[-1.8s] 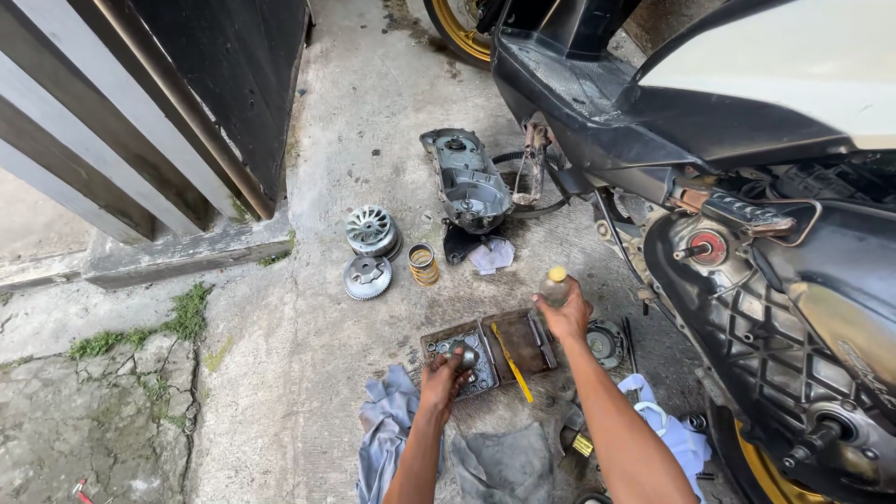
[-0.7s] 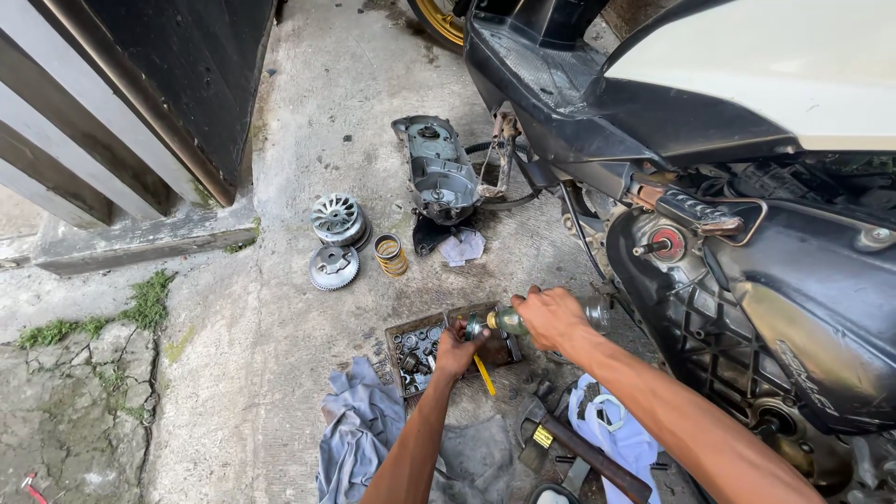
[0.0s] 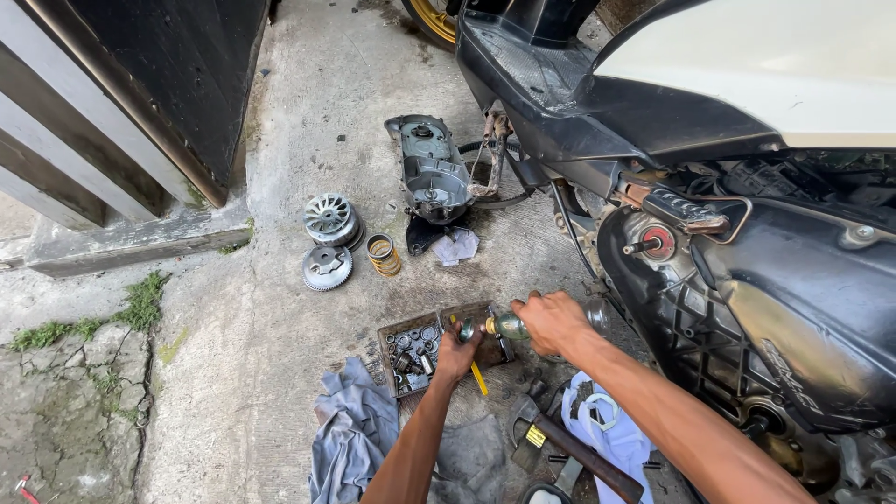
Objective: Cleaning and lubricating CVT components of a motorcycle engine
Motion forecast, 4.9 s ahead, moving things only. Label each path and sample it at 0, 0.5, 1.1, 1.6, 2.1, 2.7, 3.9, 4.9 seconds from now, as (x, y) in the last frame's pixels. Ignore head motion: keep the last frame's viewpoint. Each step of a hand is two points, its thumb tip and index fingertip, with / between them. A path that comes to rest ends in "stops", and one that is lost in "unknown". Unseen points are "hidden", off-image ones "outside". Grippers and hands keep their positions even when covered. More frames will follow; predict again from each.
left hand: (482, 328)/(479, 332) (470, 322)/(473, 338) (474, 329)/(476, 335) (464, 321)/(468, 327) (480, 333)/(472, 325) (470, 326)/(476, 328) stops

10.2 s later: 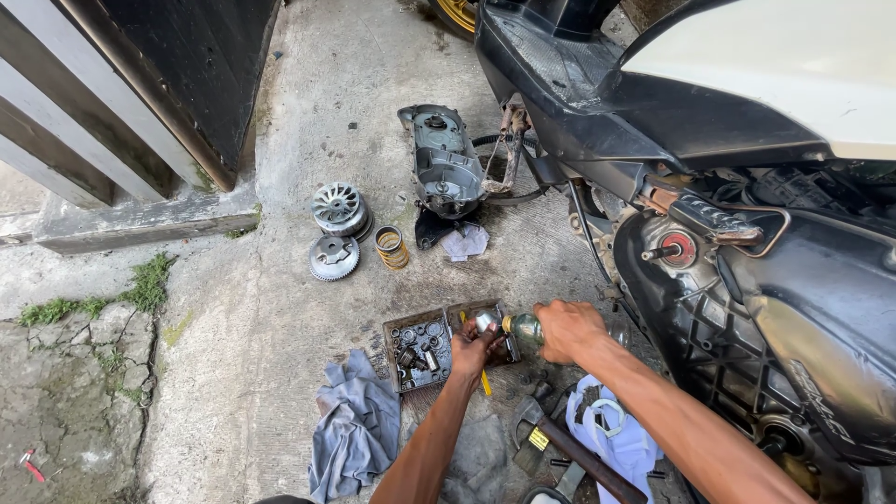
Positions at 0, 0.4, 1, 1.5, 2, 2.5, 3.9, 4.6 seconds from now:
left hand: (493, 322)/(489, 319) (490, 323)/(488, 323) (486, 329)/(483, 319) (493, 323)/(490, 316) (497, 328)/(486, 321) (493, 329)/(477, 316) (475, 326)/(472, 312) (497, 330)/(479, 311)

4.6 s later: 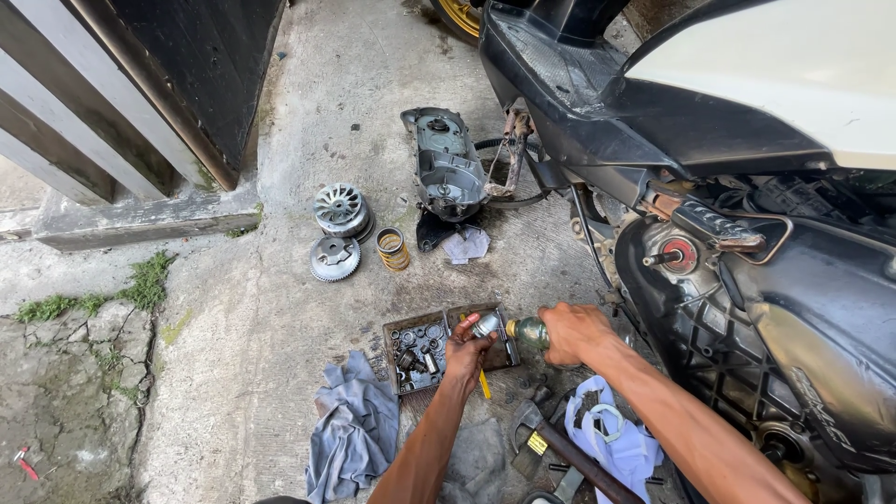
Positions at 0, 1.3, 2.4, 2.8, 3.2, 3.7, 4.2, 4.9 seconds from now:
clear plastic bottle with yellow cap: (553, 336) (551, 336) (541, 324) (534, 283) (549, 279) (560, 295) stops
silver metal spring seat cup: (486, 326) (485, 332) (471, 317) (472, 319) (463, 319) (458, 325) (462, 333) (461, 337)
left hand: (496, 333)/(479, 314) (471, 319)/(484, 332) (479, 317)/(472, 299) (461, 314)/(463, 306) (448, 312)/(454, 312) (441, 315)/(452, 316) (445, 323)/(455, 322) (446, 331)/(462, 312)
right hand: (551, 354)/(549, 319) (546, 359)/(550, 325) (531, 345)/(542, 317) (510, 297)/(530, 278) (529, 281)/(553, 270) (526, 333)/(531, 332) (514, 331)/(506, 308) (518, 310)/(516, 294)

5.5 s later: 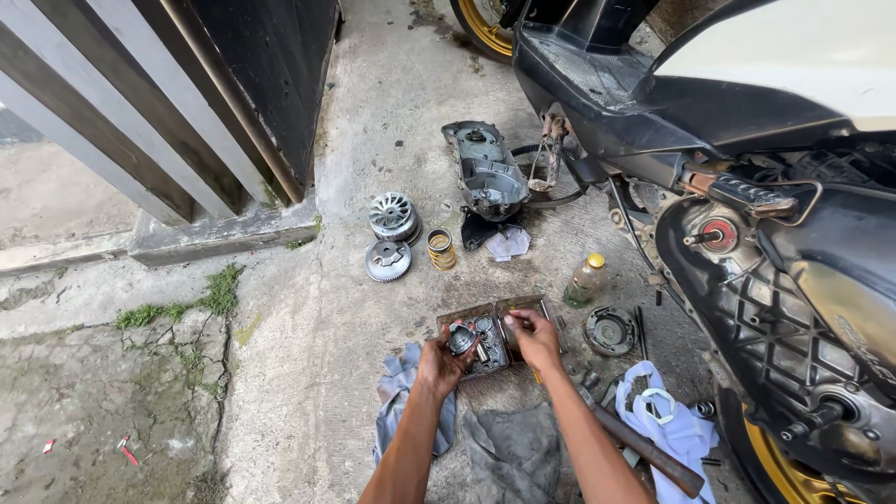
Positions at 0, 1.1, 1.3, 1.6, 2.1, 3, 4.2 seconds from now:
small thin metal tool: (518, 323) (464, 343) (463, 342) (458, 350) (466, 340) (447, 349) (461, 345)
right hand: (507, 322)/(509, 315) (468, 354)/(465, 347) (464, 353)/(460, 347) (458, 362)/(453, 353) (471, 354)/(466, 347) (451, 364)/(446, 344) (463, 352)/(458, 347)

